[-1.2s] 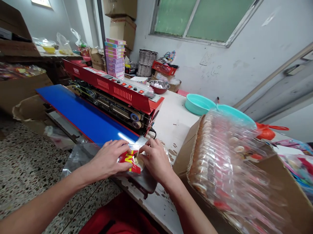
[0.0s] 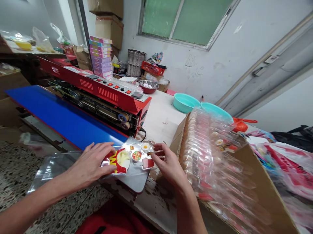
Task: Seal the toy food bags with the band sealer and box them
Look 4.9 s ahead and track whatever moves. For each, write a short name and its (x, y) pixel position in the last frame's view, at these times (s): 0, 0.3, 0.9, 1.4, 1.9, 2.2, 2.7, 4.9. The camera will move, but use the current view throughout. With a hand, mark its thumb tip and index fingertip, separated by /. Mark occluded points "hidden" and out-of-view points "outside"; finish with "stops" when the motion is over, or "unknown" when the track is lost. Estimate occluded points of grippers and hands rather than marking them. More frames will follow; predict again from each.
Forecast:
clear bag of toy fries and food: (120, 161) (116, 163) (113, 168) (113, 172) (111, 182) (113, 186) (120, 177) hidden
left hand: (117, 165)/(116, 155) (116, 164)/(125, 154) (119, 166)/(121, 164) (134, 155)/(134, 159) (143, 149)/(140, 152) (144, 145)/(141, 148) (133, 131)/(130, 128) (146, 133)/(142, 129)
right hand: (153, 152)/(152, 148) (149, 151)/(150, 148) (145, 153)/(148, 146) (142, 157)/(146, 146) (136, 164)/(144, 142) (140, 157)/(144, 153) (144, 141)/(146, 145) outside

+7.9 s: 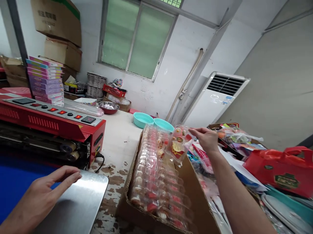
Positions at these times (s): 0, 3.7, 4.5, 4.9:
clear bag of toy fries and food: hidden (167, 173) (185, 169) (135, 189)
left hand: (82, 173)/(80, 170) (170, 157)/(169, 154) (172, 163)/(166, 141) (131, 174)/(132, 166)

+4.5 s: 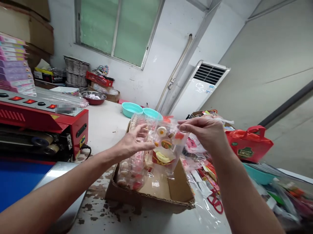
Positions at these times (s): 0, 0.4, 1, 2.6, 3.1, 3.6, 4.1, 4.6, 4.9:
clear bag of toy fries and food: (165, 150) (115, 171) (29, 222) hidden hidden hidden hidden hidden hidden
clear bag of toy fries and food: hidden hidden hidden (151, 150) (160, 141) (69, 182) (22, 226) (28, 226) (19, 232)
left hand: (154, 145)/(150, 126) (111, 159)/(114, 151) (56, 151)/(55, 153) unknown
right hand: (179, 126)/(181, 126) (140, 123)/(142, 123) (64, 156)/(70, 157) (160, 143)/(161, 134) (167, 128)/(169, 129) (102, 130)/(108, 131) (72, 156)/(78, 158) (74, 156)/(80, 158) (67, 159)/(74, 161)

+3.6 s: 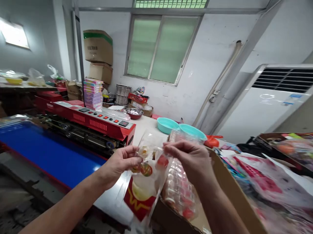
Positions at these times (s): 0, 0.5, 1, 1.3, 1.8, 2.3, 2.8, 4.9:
clear bag of toy fries and food: (144, 182) (111, 205) (111, 207) (107, 209) (105, 209) (107, 207) (110, 206) hidden
left hand: (144, 159)/(146, 149) (122, 169)/(122, 167) (118, 168)/(121, 166) (116, 170)/(117, 170) (121, 177)/(118, 159) (119, 169)/(118, 160) (120, 158)/(120, 161) unknown
right hand: (167, 145)/(169, 146) (136, 161)/(137, 164) (135, 162)/(136, 165) (131, 163)/(133, 166) (129, 164)/(130, 168) (130, 164)/(132, 168) (129, 163)/(131, 167) (228, 150)/(229, 152)

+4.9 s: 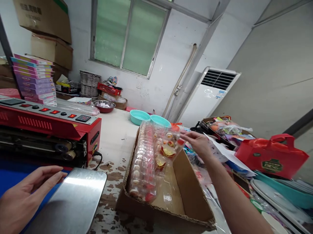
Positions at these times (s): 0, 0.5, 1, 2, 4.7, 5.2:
clear bag of toy fries and food: (170, 146) (115, 174) (60, 209) (39, 233) hidden hidden
right hand: (180, 135)/(181, 136) (143, 141)/(145, 141) (87, 161)/(95, 156) (81, 167)/(85, 169) unknown

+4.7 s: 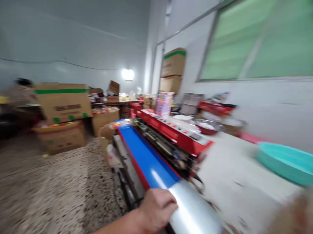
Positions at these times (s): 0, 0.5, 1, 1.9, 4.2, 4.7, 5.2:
clear bag of toy fries and food: hidden outside hidden (190, 209) hidden hidden hidden
clear bag of toy fries and food: hidden hidden hidden hidden outside outside (182, 210)

